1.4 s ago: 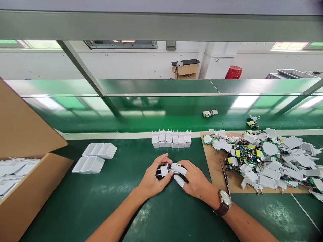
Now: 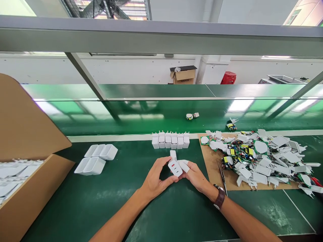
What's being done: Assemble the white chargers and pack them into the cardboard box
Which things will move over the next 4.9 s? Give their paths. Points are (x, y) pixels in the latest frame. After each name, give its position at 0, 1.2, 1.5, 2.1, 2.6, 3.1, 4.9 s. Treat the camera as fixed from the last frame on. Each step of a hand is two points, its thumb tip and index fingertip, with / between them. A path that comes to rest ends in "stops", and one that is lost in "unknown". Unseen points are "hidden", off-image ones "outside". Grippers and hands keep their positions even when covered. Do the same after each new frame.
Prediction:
white charger with plug cap: (175, 167) (174, 172) (175, 176) (175, 178) (175, 178) (169, 171) (150, 141)
circuit board with white plug cap: (192, 116) (192, 116) (192, 116) (192, 116) (192, 116) (192, 116) (191, 124)
circuit board with white plug cap: (232, 125) (232, 125) (232, 125) (232, 125) (232, 125) (232, 125) (188, 124)
left hand: (175, 176)/(171, 158) (172, 170)/(171, 170) (174, 167)/(171, 168) (175, 171)/(173, 174) (174, 172)/(171, 174) (170, 177)/(168, 164) (183, 132)/(182, 127)
right hand: (178, 162)/(172, 166) (172, 182)/(170, 157) (171, 189)/(170, 160) (172, 192)/(171, 158) (171, 192)/(172, 157) (172, 190)/(173, 160) (169, 186)/(168, 183)

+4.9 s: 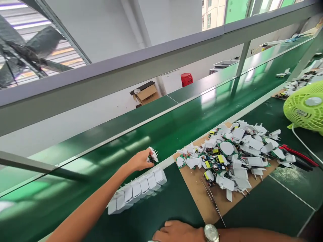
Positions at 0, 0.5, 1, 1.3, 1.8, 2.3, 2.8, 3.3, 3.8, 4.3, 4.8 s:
circuit board with white plug cap: (150, 159) (176, 174) (179, 205) outside outside outside outside outside (152, 238) (142, 230) outside
circuit board with white plug cap: (154, 155) (177, 163) (191, 177) stops
white charger shell: (61, 239) (61, 239) (61, 239) (61, 239) (61, 239) (61, 239) (61, 239) outside (145, 223) (143, 226) (141, 231)
left hand: (153, 166)/(152, 159) (177, 176)/(173, 168) (177, 198)/(171, 188) (158, 222)/(159, 224) (141, 219)/(147, 211) outside/(151, 208) outside/(122, 233) outside (133, 224)/(141, 217) outside/(135, 209) (147, 238)/(132, 215)
right hand: outside outside outside outside (164, 231)/(152, 216) (164, 227)/(149, 213) (162, 231)/(151, 213) (163, 228)/(151, 211) (173, 210)/(157, 200) (173, 211)/(158, 200) (164, 221)/(148, 207)

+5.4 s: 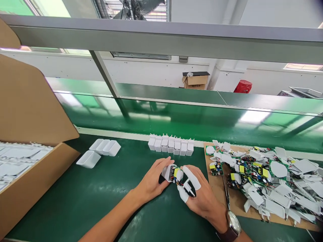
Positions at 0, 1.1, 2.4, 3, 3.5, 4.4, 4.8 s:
circuit board with white plug cap: (178, 175) (179, 174) (172, 171) (168, 171) (169, 171) hidden hidden
white charger shell: (169, 173) (169, 173) (175, 176) (174, 173) (174, 173) (175, 177) (176, 178)
left hand: (169, 177)/(171, 159) (169, 178)/(172, 159) (170, 179)/(165, 153) (173, 186)/(167, 156) (167, 174)/(169, 164) (175, 184)/(170, 161) (177, 185)/(171, 162)
right hand: (185, 185)/(183, 168) (185, 183)/(182, 165) (182, 181)/(176, 171) (178, 179)/(169, 175) (180, 179)/(171, 169) (180, 174)/(172, 174) (180, 174)/(172, 173)

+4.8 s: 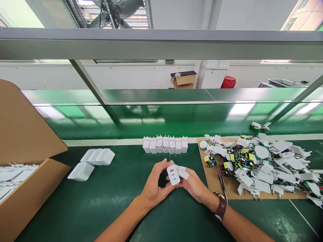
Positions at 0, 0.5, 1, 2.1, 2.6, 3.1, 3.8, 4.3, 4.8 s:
white charger shell: (107, 157) (107, 157) (107, 157) (107, 157) hidden hidden (154, 172) (160, 176) (165, 178)
circuit board with white plug cap: (259, 126) (259, 126) (259, 126) (259, 126) (259, 126) (259, 126) (259, 126) (212, 125) (199, 118)
left hand: (175, 182)/(167, 161) (170, 181)/(167, 157) (170, 179)/(174, 175) (145, 149)/(139, 145) (152, 151)/(153, 140) (128, 131)/(121, 118) (157, 173)/(150, 177) (165, 183)/(163, 175) (167, 191)/(170, 175)
right hand: (177, 170)/(169, 171) (175, 181)/(179, 158) (173, 185)/(174, 160) (175, 184)/(172, 164) (176, 183)/(172, 165) (176, 182)/(172, 165) (175, 188)/(170, 172) (208, 131)/(209, 129) (198, 124)/(200, 120)

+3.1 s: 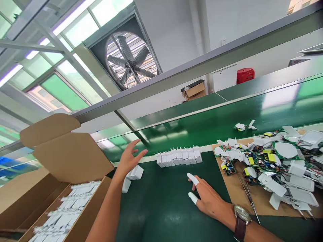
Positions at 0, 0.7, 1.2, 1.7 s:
white charger shell: hidden (170, 182) (176, 187) (183, 189)
circuit board with white plug cap: (244, 127) (244, 127) (213, 130) (203, 126)
left hand: (145, 150)/(141, 140) (172, 183)/(168, 188) (181, 193)/(179, 186) (185, 202)/(187, 186)
right hand: (194, 193)/(187, 176) (193, 199)/(186, 182) (217, 136)/(218, 134) (207, 131)/(208, 127)

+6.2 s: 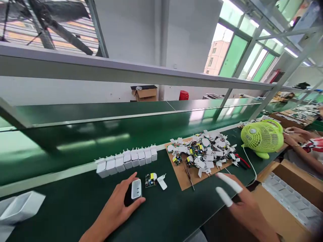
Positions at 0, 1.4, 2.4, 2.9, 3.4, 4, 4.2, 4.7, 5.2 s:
white charger shell: (136, 189) (136, 184) (138, 184) (144, 182) (143, 184) (145, 179) (146, 181) stops
circuit board with white plug cap: (154, 180) (147, 180) (149, 177) (149, 183) (138, 179) (138, 180) (139, 182) stops
left hand: (139, 195)/(136, 174) (138, 189)/(137, 171) (142, 189)/(139, 170) (144, 191)/(145, 175) (143, 189)/(134, 167) (145, 190)/(130, 168) (145, 190)/(134, 168) (141, 188)/(137, 180) (142, 186)/(135, 174)
right hand: (220, 191)/(218, 176) (156, 186)/(147, 171) (154, 184)/(149, 167) (154, 181)/(147, 171) (149, 188)/(142, 180) (153, 184)/(143, 180) (153, 186)/(143, 182) (151, 186)/(145, 182) (150, 184)/(143, 183)

